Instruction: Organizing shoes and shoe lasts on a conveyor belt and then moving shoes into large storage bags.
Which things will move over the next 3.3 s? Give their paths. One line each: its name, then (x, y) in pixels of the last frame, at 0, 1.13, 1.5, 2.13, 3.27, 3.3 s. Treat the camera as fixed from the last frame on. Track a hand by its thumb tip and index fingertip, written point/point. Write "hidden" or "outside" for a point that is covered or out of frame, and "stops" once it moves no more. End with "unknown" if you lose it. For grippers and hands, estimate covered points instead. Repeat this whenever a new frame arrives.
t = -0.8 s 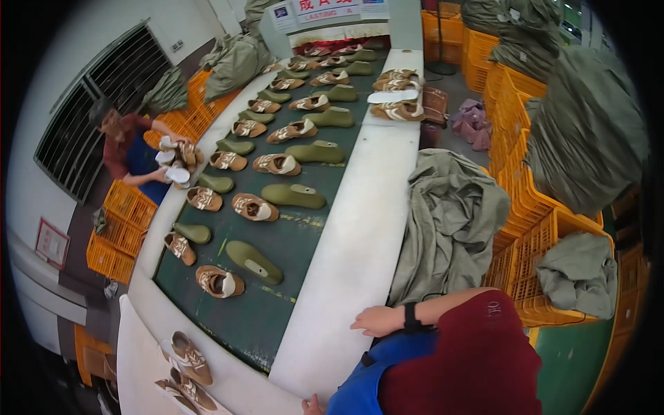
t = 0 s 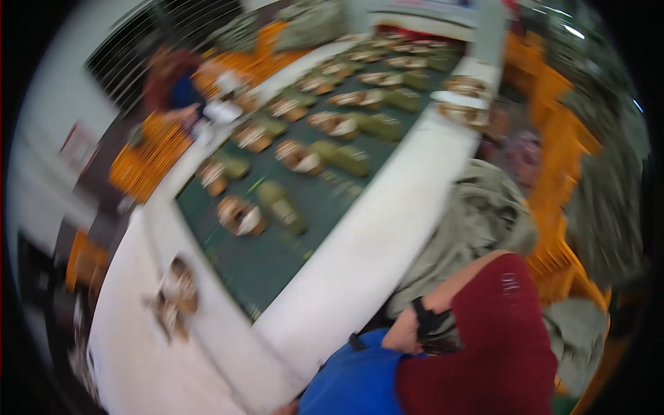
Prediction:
tan sneaker with white stripes: (160, 314) (152, 299) (199, 308) (232, 315) (237, 298) (227, 300)
tan sneaker with white stripes: (173, 317) (189, 314) (225, 342) (225, 342) (215, 339) (212, 343)
tan sneaker with white stripes: hidden (173, 280) (233, 317) (236, 354) stops
tan sneaker with white stripes: (183, 285) (189, 289) (240, 353) (275, 383) (274, 390) (274, 390)
left hand: (361, 361)/(364, 339) (179, 303)/(168, 306) (224, 332)/(221, 312) (283, 386)/(256, 362) (198, 353)/(195, 339) (196, 358)/(192, 344)
right hand: (386, 362)/(387, 356) (195, 298)/(201, 271) (258, 357)/(271, 344) (265, 321)/(258, 294) (259, 302)/(257, 304) (250, 306)/(249, 307)

